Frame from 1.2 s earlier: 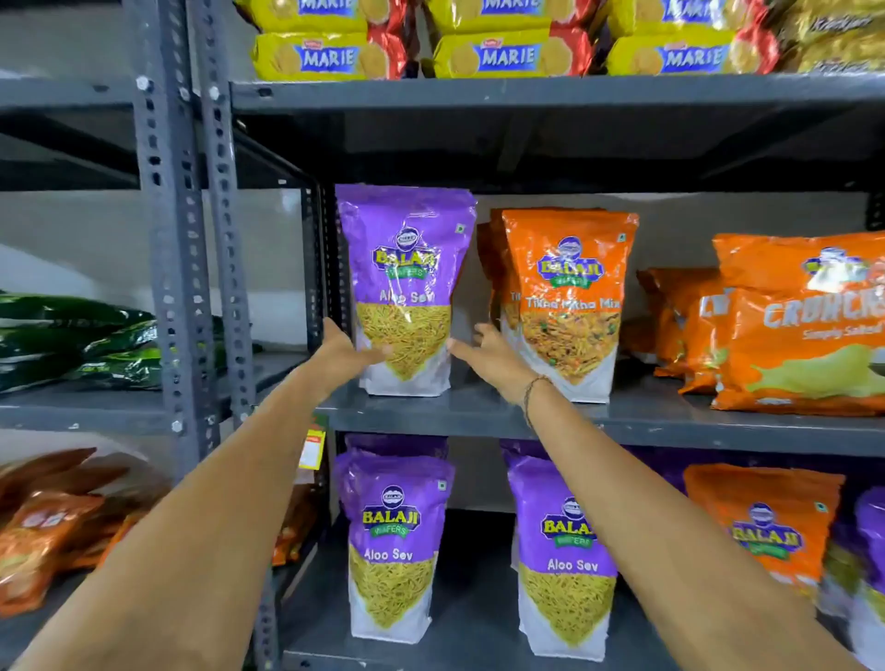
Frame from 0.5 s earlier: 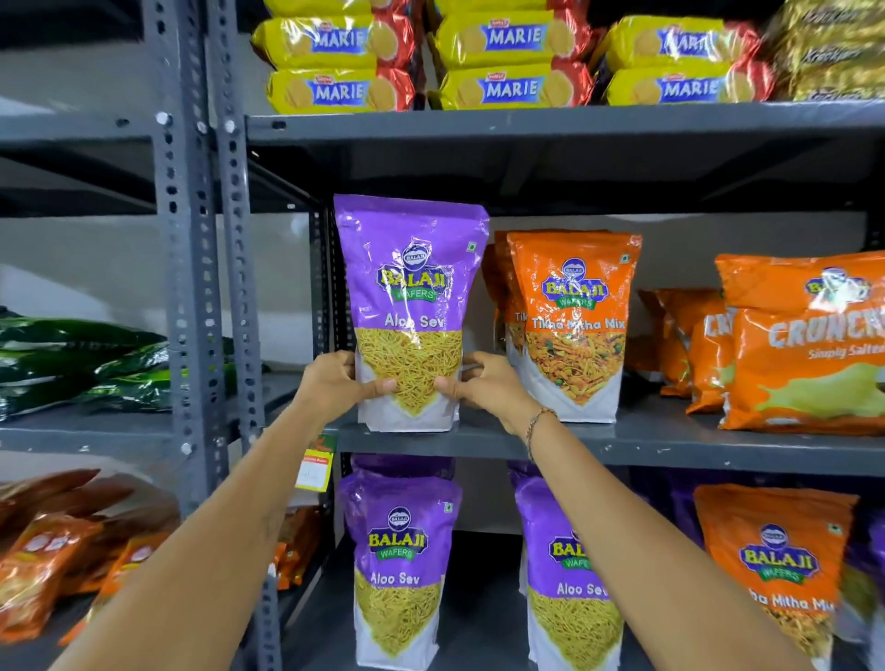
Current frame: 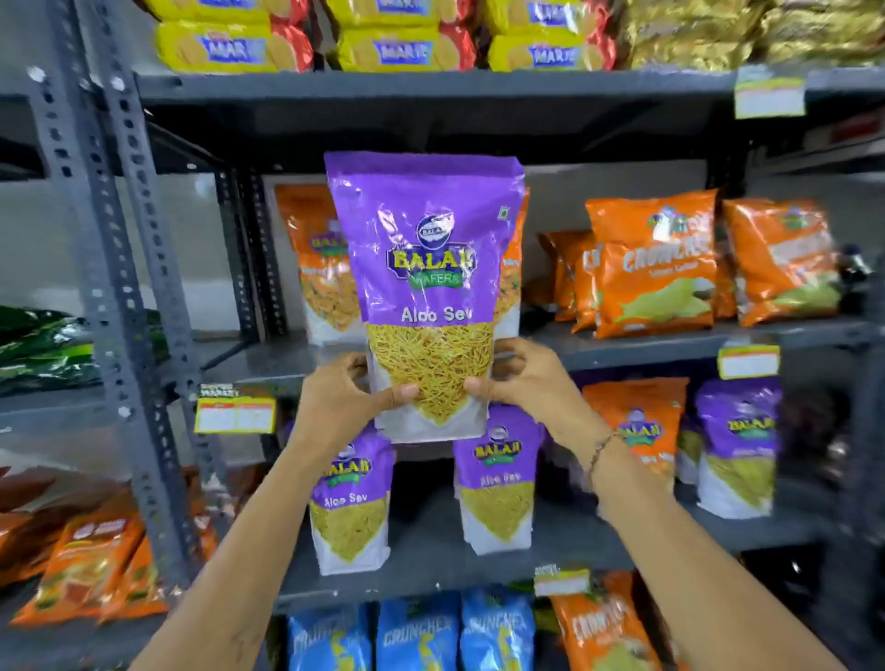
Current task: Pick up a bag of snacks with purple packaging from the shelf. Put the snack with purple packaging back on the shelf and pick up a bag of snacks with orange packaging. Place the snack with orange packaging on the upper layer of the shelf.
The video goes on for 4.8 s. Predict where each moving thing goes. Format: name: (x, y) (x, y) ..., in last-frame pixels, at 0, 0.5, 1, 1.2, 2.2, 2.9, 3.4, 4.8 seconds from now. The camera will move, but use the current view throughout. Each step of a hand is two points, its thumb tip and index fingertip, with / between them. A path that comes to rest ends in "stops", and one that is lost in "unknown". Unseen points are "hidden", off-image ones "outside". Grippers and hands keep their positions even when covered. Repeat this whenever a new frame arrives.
purple Aloo Sev snack bag: (427, 295) (579, 441) (578, 477) (589, 471) (574, 449) stops
orange Tikha Mitha Mix snack bag: (639, 436) (639, 436) (639, 436) (639, 436) (644, 437) (680, 464) (692, 455) (337, 265)
left hand: (426, 395)/(397, 370) (579, 537)/(548, 492) (623, 552)/(567, 535) (616, 533)/(572, 529) (666, 505)/(621, 478) (672, 527)/(635, 492) (682, 531)/(639, 485) (332, 338)/(315, 327)
right hand: (465, 389)/(476, 358) (620, 530)/(625, 488) (655, 537)/(646, 517) (667, 507)/(671, 511) (650, 503)/(656, 481) (688, 528)/(700, 502) (705, 529)/(711, 494) (353, 333)/(366, 317)

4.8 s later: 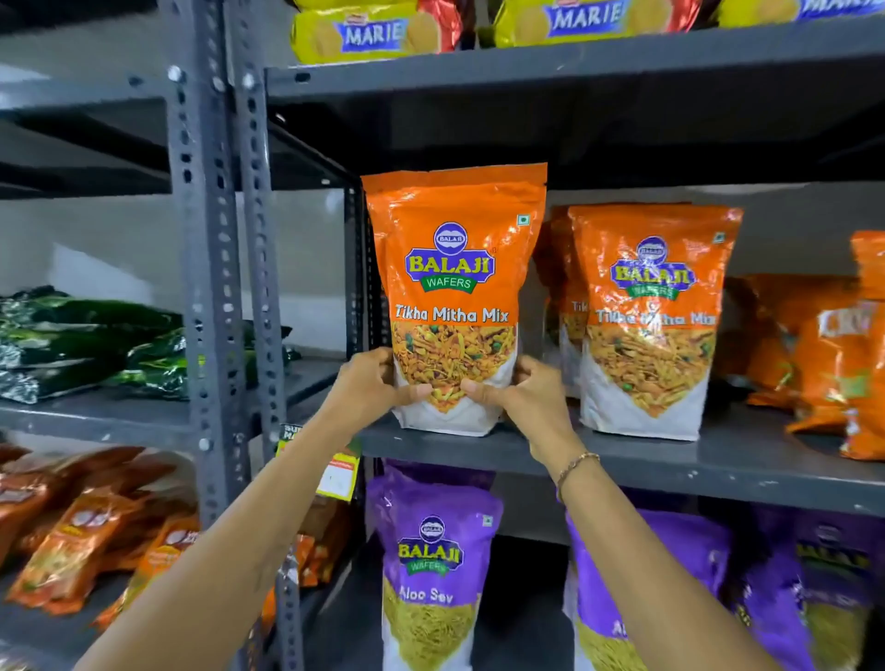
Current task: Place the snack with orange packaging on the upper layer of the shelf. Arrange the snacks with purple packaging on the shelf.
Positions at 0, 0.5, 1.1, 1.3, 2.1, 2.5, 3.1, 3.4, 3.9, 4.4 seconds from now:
purple Aloo Sev snack bag: (772, 609) (772, 609) (772, 609) (772, 609) (772, 609) (762, 631) (810, 643) (868, 641) (864, 642) (862, 636)
orange Tikha Mitha Mix snack bag: (452, 297) (448, 300) (452, 302) (452, 302) (460, 353) hidden hidden hidden hidden hidden
left hand: (434, 391)/(415, 371) (427, 385)/(412, 363) (431, 383)/(412, 357) (432, 383)/(410, 360) outside outside outside outside outside outside
right hand: (460, 389)/(480, 368) (454, 381)/(472, 366) (463, 379)/(476, 362) (456, 380)/(479, 365) outside outside outside outside outside outside

